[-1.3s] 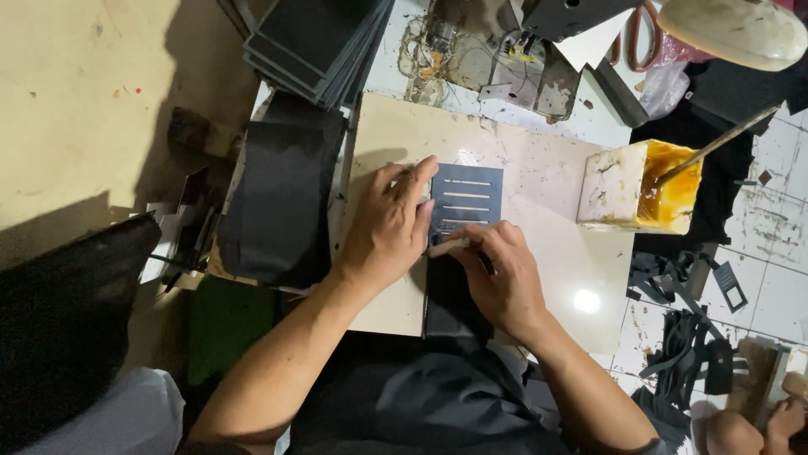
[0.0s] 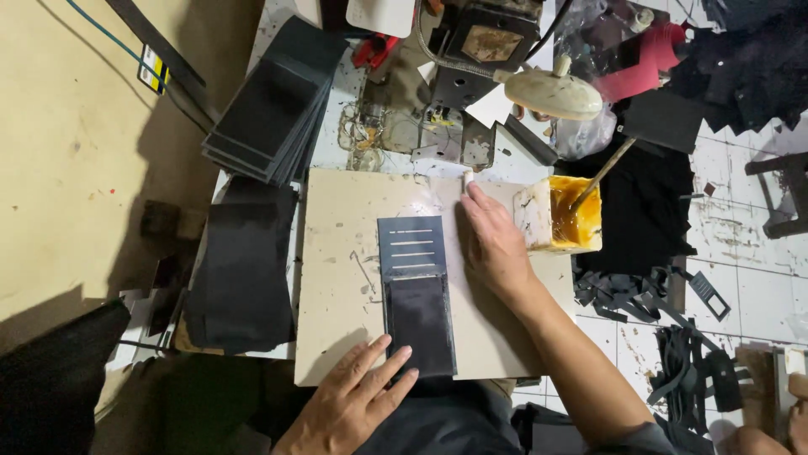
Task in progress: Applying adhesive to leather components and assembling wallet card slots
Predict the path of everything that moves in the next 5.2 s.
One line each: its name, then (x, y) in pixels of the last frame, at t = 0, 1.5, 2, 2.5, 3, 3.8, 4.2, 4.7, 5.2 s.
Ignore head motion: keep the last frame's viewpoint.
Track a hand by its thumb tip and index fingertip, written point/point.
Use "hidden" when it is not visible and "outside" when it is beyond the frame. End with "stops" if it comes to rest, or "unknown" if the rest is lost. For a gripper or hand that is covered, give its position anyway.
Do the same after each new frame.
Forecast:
black fabric lining piece: (419, 331) (418, 312) (419, 307) (416, 306) (415, 307) (423, 305) stops
left hand: (390, 396)/(414, 373) (400, 304)/(386, 316) (397, 301)/(384, 314) (395, 301)/(379, 317) (420, 328)/(395, 283) (421, 333)/(395, 281) (446, 335)/(423, 283) (449, 328)/(425, 276) (448, 326)/(426, 276)
right hand: (474, 231)/(463, 197) (446, 306)/(464, 278) (443, 295)/(456, 274) (439, 295)/(436, 278) (441, 298)/(436, 279) (443, 278)/(467, 227) (449, 266)/(462, 225) (446, 274)/(461, 224) (445, 271)/(462, 221)

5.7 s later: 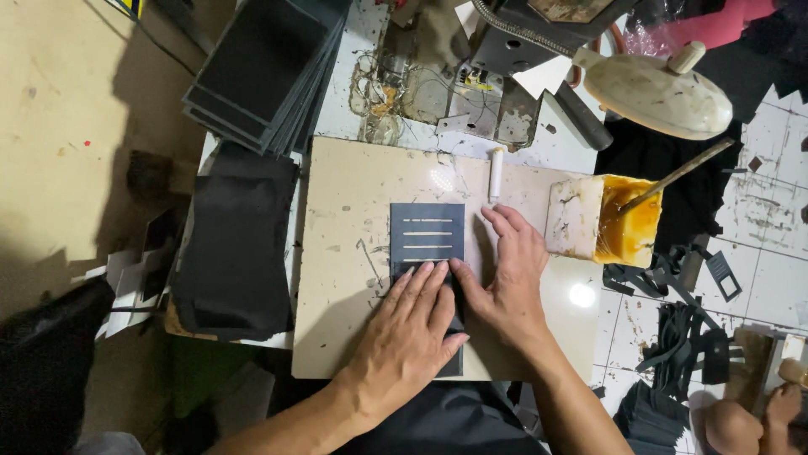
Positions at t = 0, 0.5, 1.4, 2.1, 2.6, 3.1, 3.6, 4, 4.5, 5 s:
white glue applicator stick: (495, 174) (495, 174) (495, 174) (495, 174) (495, 174) (497, 157) (592, 228) (665, 223) (639, 215) (652, 224)
slotted dark leather wallet panel: (427, 278) (427, 278) (427, 278) (427, 278) (438, 282) (391, 293) (402, 292) stops
black fabric lining piece: (432, 295) (432, 295) (432, 295) (432, 295) (440, 299) (386, 303) (406, 299) (402, 292) (408, 288) (408, 288)
left hand: (465, 336)/(449, 285) (370, 295)/(366, 256) (397, 283)/(413, 251) (380, 342)/(375, 300) (420, 291)/(395, 240) (396, 282)/(424, 254) (413, 293)/(426, 253) (430, 342)/(413, 267) (422, 337)/(390, 259) (417, 332)/(402, 269)
right hand: (455, 264)/(483, 209) (460, 258)/(496, 210) (436, 288)/(474, 229) (430, 259)/(442, 207) (496, 333)/(504, 238) (476, 174)/(488, 155) (578, 237)/(577, 222) (665, 235)/(675, 212) (644, 218)/(649, 197) (664, 219)/(658, 207)

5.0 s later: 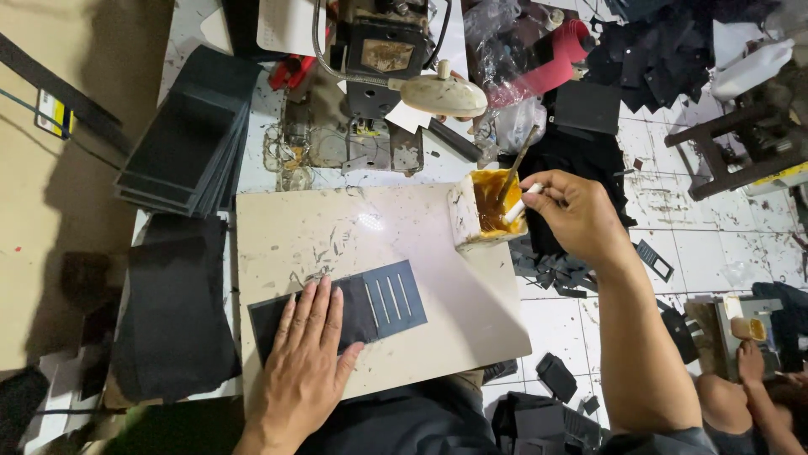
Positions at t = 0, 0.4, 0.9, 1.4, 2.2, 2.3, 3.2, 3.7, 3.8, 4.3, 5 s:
white glue applicator stick: (523, 203) (431, 269) (368, 261) (379, 314) (376, 324) (378, 325) (516, 201) (516, 201) (521, 201) (406, 271) (400, 310)
slotted dark leather wallet panel: (341, 312) (341, 312) (341, 312) (341, 312) (341, 312) (341, 312) (351, 334) (358, 311) stops
black fabric lining piece: (346, 312) (346, 312) (346, 312) (346, 312) (346, 312) (346, 312) (351, 338) (361, 316) (362, 316) stops
left hand: (362, 347)/(335, 291) (346, 335)/(328, 287) (345, 330)/(334, 285) (343, 326)/(332, 282) (346, 325)/(333, 281) (345, 323)/(333, 281) (332, 329)/(331, 317) (341, 328)/(322, 292) (341, 326)/(324, 290) (319, 269)/(313, 228) (323, 271)/(311, 226)
right hand: (527, 196)/(522, 189) (437, 272)/(431, 252) (367, 262)/(366, 250) (383, 311)/(374, 301) (377, 323)/(369, 315) (381, 325)/(374, 315) (521, 204)/(522, 190) (520, 198)/(517, 191) (525, 197)/(526, 186) (408, 275)/(402, 264) (397, 307)/(393, 303)

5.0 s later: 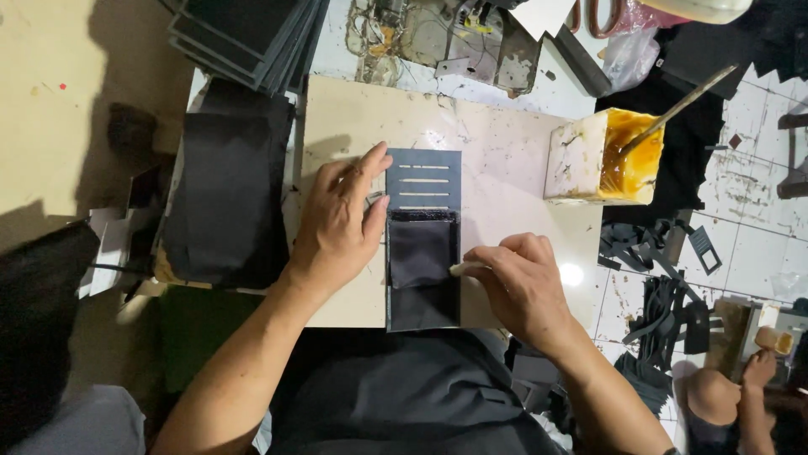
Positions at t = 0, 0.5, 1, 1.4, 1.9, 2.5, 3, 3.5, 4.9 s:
white glue applicator stick: (470, 267) (443, 237) (411, 249) (420, 274) (519, 149) (509, 134) stops
black fabric lining piece: (230, 190) (230, 190) (230, 190) (230, 190) (230, 190) (230, 190) (230, 190) (218, 205) (430, 296)
left hand: (388, 199)/(391, 143) (392, 204)/(395, 147) (391, 204)/(391, 145) (389, 201)/(390, 145) (388, 204)/(395, 144) (387, 206)/(393, 154) (297, 188)/(283, 157) (260, 215)/(244, 194) (404, 258)/(387, 277)
right hand: (464, 261)/(461, 256) (448, 234)/(442, 227) (404, 248)/(399, 241) (427, 270)/(417, 272) (511, 176)/(508, 149) (491, 192)/(494, 160) (457, 239)/(455, 220) (458, 245)/(460, 222) (454, 251)/(462, 253)

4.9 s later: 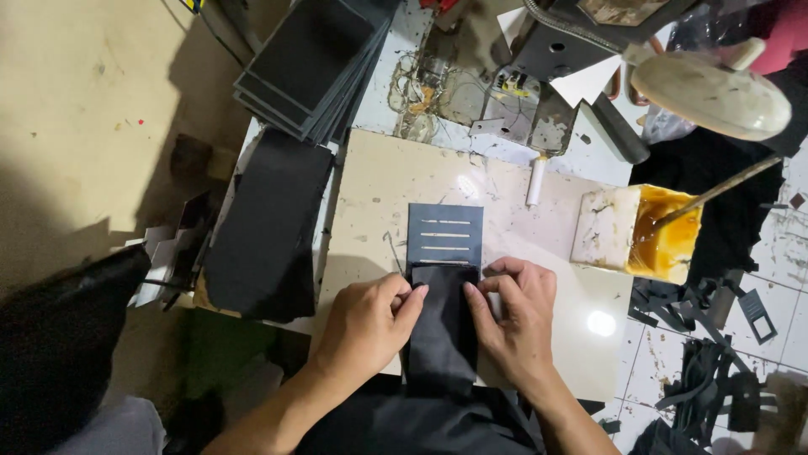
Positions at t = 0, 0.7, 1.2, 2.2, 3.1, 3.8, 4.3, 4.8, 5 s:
slotted dark leather wallet panel: (444, 253) (444, 253) (444, 253) (444, 253) (444, 253) (447, 282) (450, 310) (437, 299) (440, 295)
black fabric lining piece: (442, 335) (441, 320) (440, 318) (439, 333) (439, 333) (439, 333) (414, 331) (395, 298) (395, 287)
left hand: (419, 295)/(401, 311) (418, 287)/(398, 305) (417, 286)/(398, 304) (434, 326)/(423, 282) (388, 286)/(413, 253) (406, 297)/(367, 234) (446, 324)/(479, 277) (476, 380)/(468, 290) (480, 381)/(448, 283)
right hand: (469, 291)/(478, 294) (467, 286)/(476, 271) (468, 285)/(470, 266) (429, 265)/(470, 207) (410, 279)/(443, 227) (395, 197)/(407, 142) (584, 232)/(589, 170) (474, 321)/(496, 275) (470, 324)/(482, 283)

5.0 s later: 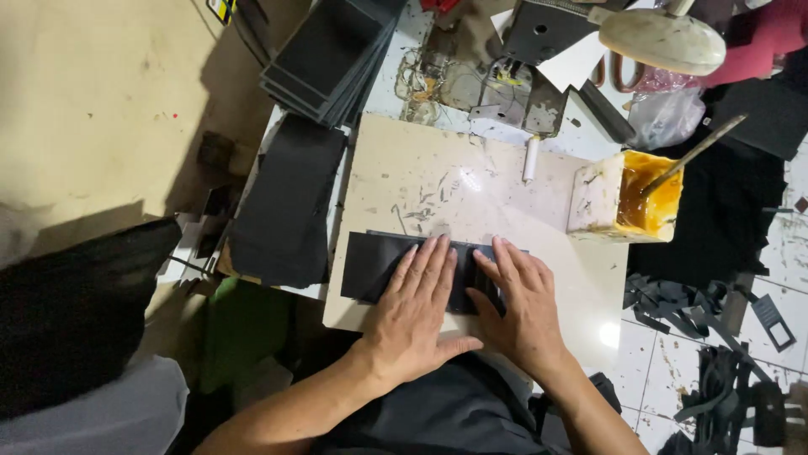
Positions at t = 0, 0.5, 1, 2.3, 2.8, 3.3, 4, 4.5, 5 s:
white glue applicator stick: (530, 158) (525, 150) (667, 205) (559, 255) (493, 223) (489, 276) (485, 287) (656, 235) (629, 201)
black fabric lining piece: (404, 272) (404, 272) (404, 272) (404, 272) (404, 272) (404, 272) (404, 272) (434, 277) (441, 312)
left hand: (482, 340)/(450, 250) (440, 310)/(427, 240) (450, 313)/(447, 249) (453, 309)/(447, 263) (450, 304)/(444, 259) (449, 302)/(445, 259) (449, 269)/(449, 234) (450, 265)/(444, 259) (433, 279)/(423, 239)
right hand: (473, 294)/(481, 250) (504, 184)/(510, 161) (682, 208)/(693, 193) (565, 259)/(569, 240) (495, 226)/(496, 210) (494, 286)/(489, 261) (491, 288)/(485, 276) (675, 244)/(688, 234) (638, 201)/(643, 189)

